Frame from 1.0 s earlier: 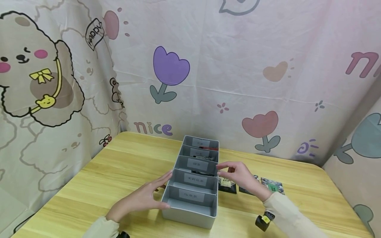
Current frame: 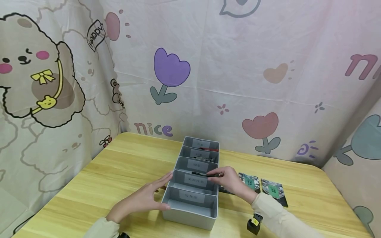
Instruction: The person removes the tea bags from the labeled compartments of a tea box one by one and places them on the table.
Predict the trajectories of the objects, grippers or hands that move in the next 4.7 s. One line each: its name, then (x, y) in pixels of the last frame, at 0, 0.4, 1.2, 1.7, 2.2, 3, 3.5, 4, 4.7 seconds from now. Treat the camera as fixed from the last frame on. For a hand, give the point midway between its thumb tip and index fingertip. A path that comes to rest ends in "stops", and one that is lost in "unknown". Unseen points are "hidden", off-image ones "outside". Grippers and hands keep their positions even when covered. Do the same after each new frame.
green-label tea bag: (203, 175) (203, 174) (203, 173) (207, 170) (212, 170) (232, 173) (247, 181) (263, 183) (276, 187)
right hand: (204, 179) (205, 178) (207, 174) (212, 167) (219, 163) (239, 168) (251, 172) (266, 173) (278, 178)

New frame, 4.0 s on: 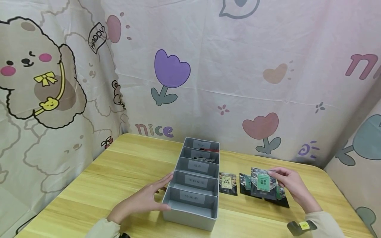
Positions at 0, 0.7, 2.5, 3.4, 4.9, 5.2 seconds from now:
green-label tea bag: (264, 183) (277, 187) hidden (300, 199) stops
right hand: (266, 173) (279, 178) unknown

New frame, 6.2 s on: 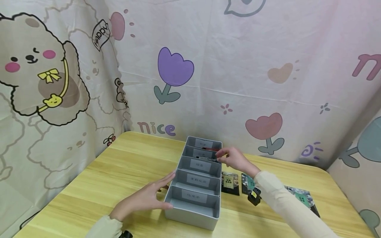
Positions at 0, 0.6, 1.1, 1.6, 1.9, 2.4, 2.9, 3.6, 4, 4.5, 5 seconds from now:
white-label tea bag: (206, 159) (206, 159) (206, 159) (205, 159) (205, 159) (207, 156) (205, 155) (211, 158) (214, 159) (221, 165) (228, 175)
right hand: (214, 159) (213, 161) (211, 163) (209, 164) (210, 164) (211, 159) (211, 154) (216, 150) (221, 152) (229, 159) (236, 168)

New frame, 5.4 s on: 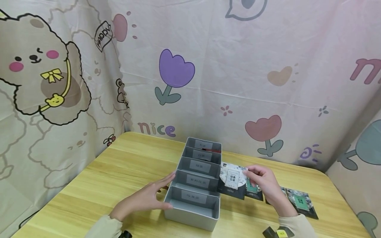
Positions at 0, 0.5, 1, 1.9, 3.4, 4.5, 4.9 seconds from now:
white-label tea bag: (232, 180) (235, 185) (235, 193) (231, 207) (231, 215) stops
right hand: (241, 174) (244, 179) (242, 188) (236, 199) (237, 207) (237, 186) (228, 169)

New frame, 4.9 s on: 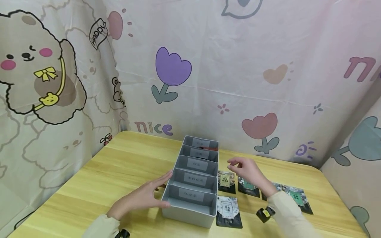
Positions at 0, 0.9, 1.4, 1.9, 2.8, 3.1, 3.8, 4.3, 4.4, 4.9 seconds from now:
white-label tea bag: hidden (202, 158) (202, 158) (202, 158) (202, 159) (202, 159) (203, 158) (204, 156) (203, 156) (201, 150)
right hand: (225, 167) (205, 160) (203, 162) (204, 164) (208, 166) (208, 166) (205, 163) (204, 160) (204, 158) (204, 150)

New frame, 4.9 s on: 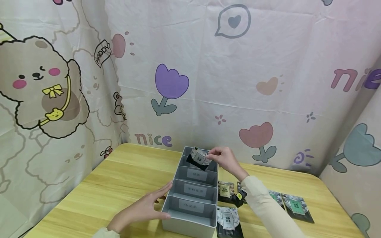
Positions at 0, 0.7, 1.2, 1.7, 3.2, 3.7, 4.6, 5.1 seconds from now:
white-label tea bag: (199, 159) (205, 167) (208, 172) (210, 180) (222, 195) (232, 194) (250, 203) (251, 207)
right hand: (203, 158) (208, 160) (211, 164) (215, 171) (226, 185) (238, 184) (253, 192) (254, 196)

